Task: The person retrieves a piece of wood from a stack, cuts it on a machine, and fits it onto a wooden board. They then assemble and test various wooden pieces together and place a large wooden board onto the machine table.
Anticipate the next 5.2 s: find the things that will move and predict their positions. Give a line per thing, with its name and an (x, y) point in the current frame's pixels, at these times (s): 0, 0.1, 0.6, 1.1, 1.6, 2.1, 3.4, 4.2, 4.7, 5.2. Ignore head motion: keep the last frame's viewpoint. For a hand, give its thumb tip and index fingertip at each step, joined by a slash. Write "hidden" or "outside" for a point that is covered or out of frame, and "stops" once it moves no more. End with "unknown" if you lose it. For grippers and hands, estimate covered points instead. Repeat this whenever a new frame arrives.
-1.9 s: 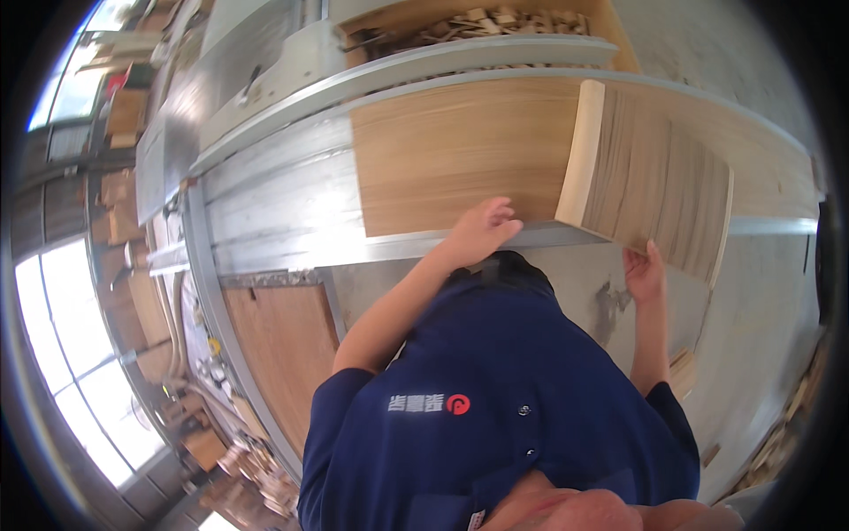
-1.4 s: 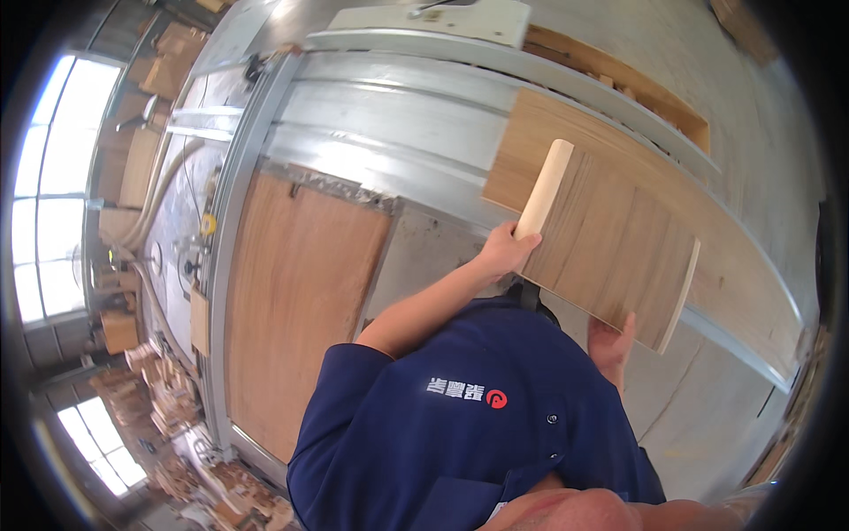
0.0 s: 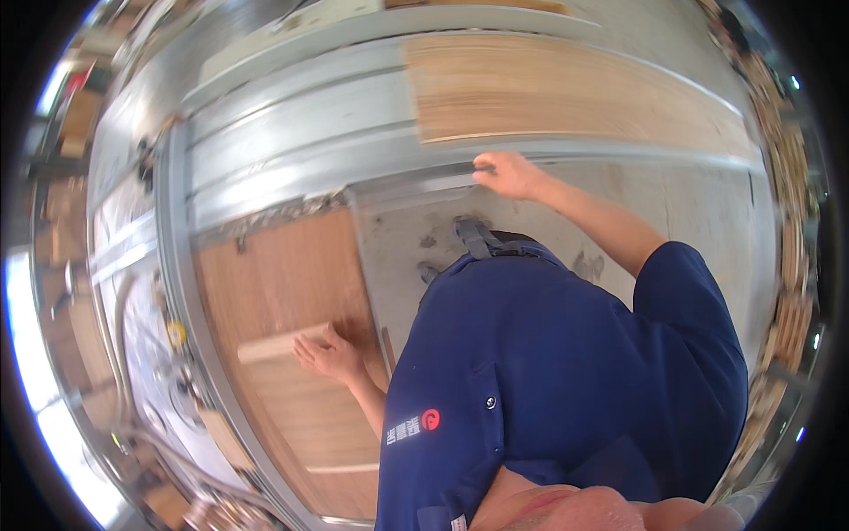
long wooden board with holes: (570, 96) (570, 96) (610, 95) (575, 87) (512, 85) (461, 102) (476, 97) (515, 85) (557, 70) (507, 77)
left hand: (324, 334)/(302, 340) (337, 278)/(310, 274) (487, 151)/(465, 128) (511, 143)/(479, 123) (392, 152)/(351, 157) (348, 152)/(309, 169) (347, 155)/(317, 184) (425, 132)/(388, 158) (406, 137)/(371, 166) (400, 128)/(366, 154)
right hand: (476, 178)/(476, 164) (528, 161)/(530, 147) (634, 127)/(644, 114) (643, 149)/(640, 118) (572, 148)/(567, 116) (662, 157)/(663, 153) (656, 168)/(661, 167) (654, 129)/(654, 113) (638, 141)/(629, 108) (638, 142)/(633, 109)

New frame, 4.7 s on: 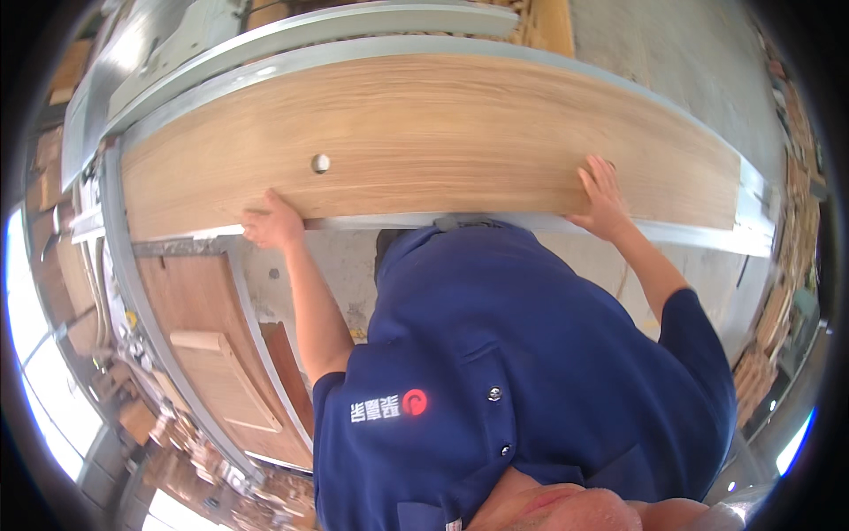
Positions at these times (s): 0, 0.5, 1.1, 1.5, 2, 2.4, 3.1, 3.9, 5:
long wooden board with holes: (431, 135) (377, 128) (369, 109) (386, 102) (380, 120) (376, 120) (356, 117) (352, 118) hidden
saw's sliding table with plywood extension: (186, 244) (186, 244) (186, 244) (186, 244) (186, 244) (177, 233) (169, 227) (170, 231) hidden
left hand: (271, 190)/(245, 214) (268, 177)/(242, 199) (258, 161)/(234, 183) unknown
right hand: (573, 216)/(579, 171) (582, 208)/(590, 168) (576, 192)/(581, 153) (574, 192)/(580, 153) (573, 196)/(576, 154) (570, 197)/(571, 155) (562, 200)/(567, 159) (551, 202)/(559, 161) unknown

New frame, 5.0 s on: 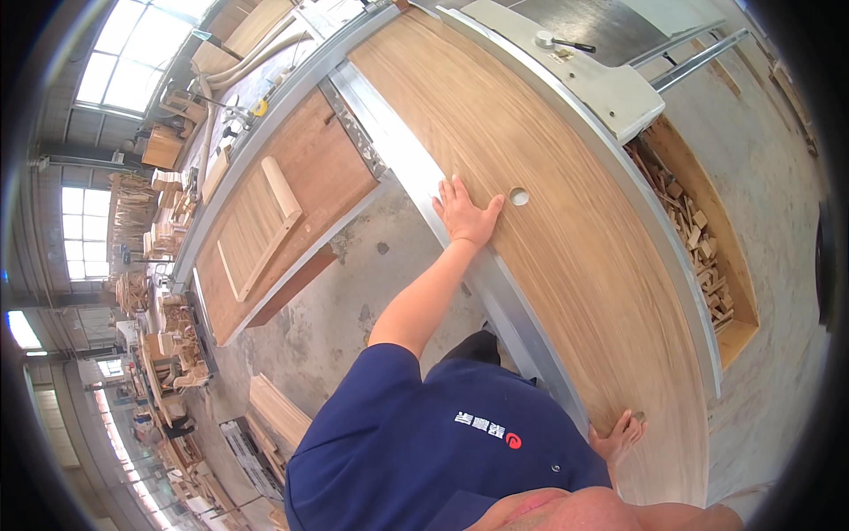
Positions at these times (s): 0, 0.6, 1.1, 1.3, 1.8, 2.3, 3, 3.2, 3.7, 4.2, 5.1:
long wooden board with holes: hidden (579, 241) (590, 253) (594, 255) (598, 266) (616, 303) (648, 368) (655, 363) (583, 333) stops
thin wooden offcut strip: hidden hidden hidden hidden hidden hidden hidden hidden (687, 304) (715, 274) hidden

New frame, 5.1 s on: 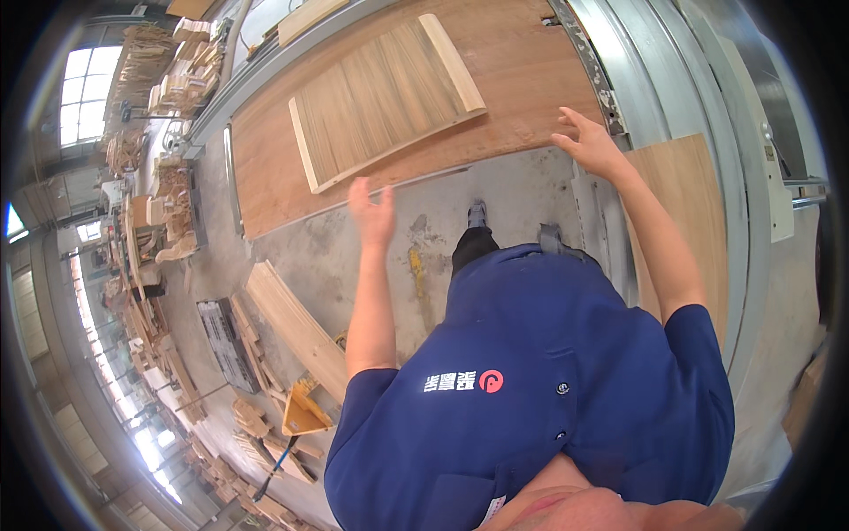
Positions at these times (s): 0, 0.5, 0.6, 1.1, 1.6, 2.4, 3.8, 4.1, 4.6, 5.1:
small wooden panel with pale edge strips: (385, 101) (384, 103) (391, 105) (488, 126) (588, 143) (689, 251) (696, 196) (697, 202) (691, 216) (693, 225)
left hand: (388, 188)/(367, 178) (320, 149)/(321, 147) (321, 148)/(321, 144) (377, 121)/(382, 113) (465, 87)/(469, 83) (646, 173)/(644, 146) (618, 187)/(646, 184) (616, 186)/(647, 182) (609, 189)/(639, 174) (596, 176)/(617, 158)
right hand: (557, 135)/(565, 108) (454, 107)/(477, 87) (459, 120)/(485, 101) (545, 183)/(568, 202) (626, 226)/(632, 239) (672, 343)/(663, 351) (712, 156)/(708, 157) (712, 157)/(708, 156) (715, 149)/(710, 149) (737, 191)/(737, 193)

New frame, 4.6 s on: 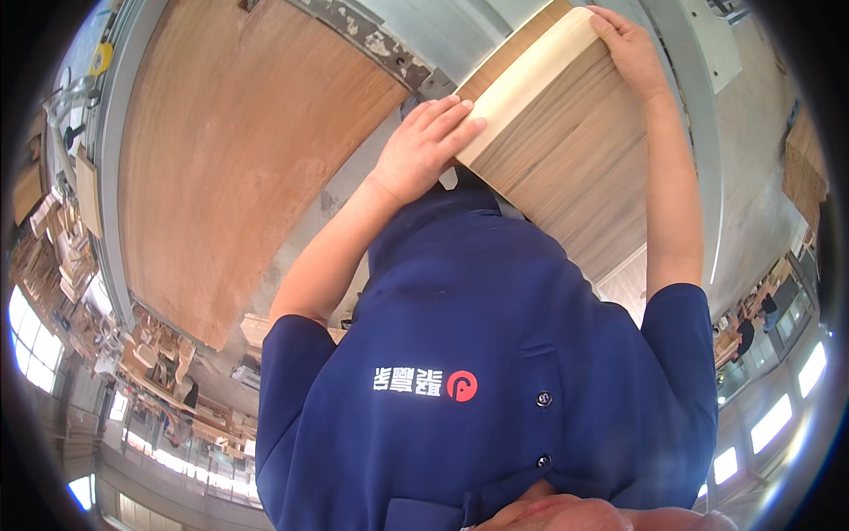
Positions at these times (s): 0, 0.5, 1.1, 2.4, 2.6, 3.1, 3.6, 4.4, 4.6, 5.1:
small wooden panel with pale edge strips: (577, 159) (583, 150) (580, 158) (583, 177) (582, 176) (575, 181) (572, 174) (572, 172) (582, 169) (592, 167)
left hand: (452, 159)/(481, 128) (429, 151)/(441, 119) (421, 135)/(454, 99) (431, 126)/(470, 98) (430, 125)/(467, 95) (426, 126)/(463, 96) (429, 130)/(471, 97) (439, 132)/(476, 96) (451, 143)/(476, 102) (560, 52)/(567, 20)
right hand: (592, 18)/(583, 13) (646, 60)/(647, 55) (671, 184)/(664, 178) (580, 262)/(610, 257) (580, 262)/(609, 256) (580, 265)/(607, 257) (583, 265)/(610, 256) (589, 265)/(615, 257) (590, 270)/(616, 259) (642, 207)/(667, 207)

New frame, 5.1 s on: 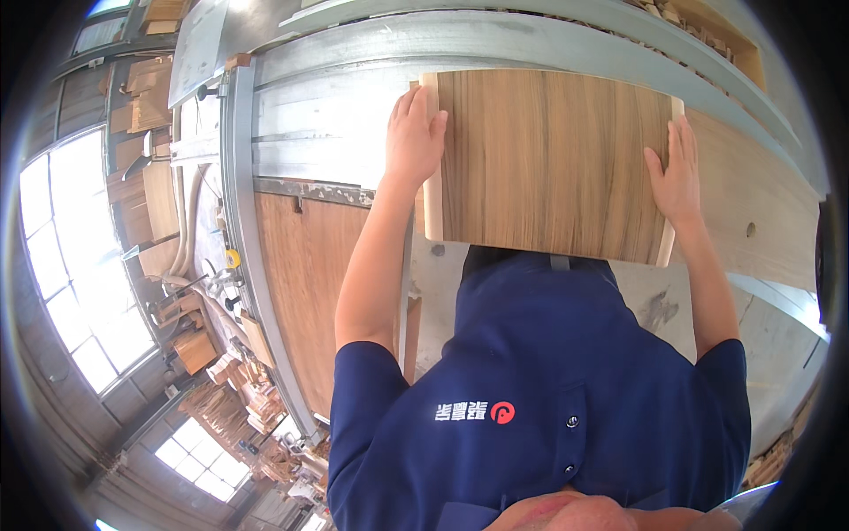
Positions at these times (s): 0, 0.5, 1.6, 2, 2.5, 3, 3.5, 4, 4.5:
small wooden panel with pale edge strips: (554, 162) (558, 149) (568, 144) (579, 144) (552, 134) (541, 143) (542, 149) (543, 160) (545, 162)
left hand: (440, 116)/(424, 92) (462, 114)/(445, 78) (528, 100)/(530, 75) (560, 99)/(564, 72) (454, 97)/(439, 77) (453, 103)/(432, 82) (455, 101)/(431, 84) (449, 91)/(421, 83) (470, 244)/(466, 223)
right hand: (655, 147)/(676, 120) (671, 167)/(684, 134) (665, 174)/(683, 137) (667, 174)/(683, 134) (667, 173)/(684, 137) (672, 168)/(689, 136) (672, 167)/(686, 134) (669, 152)/(682, 123) (481, 59)/(480, 31)

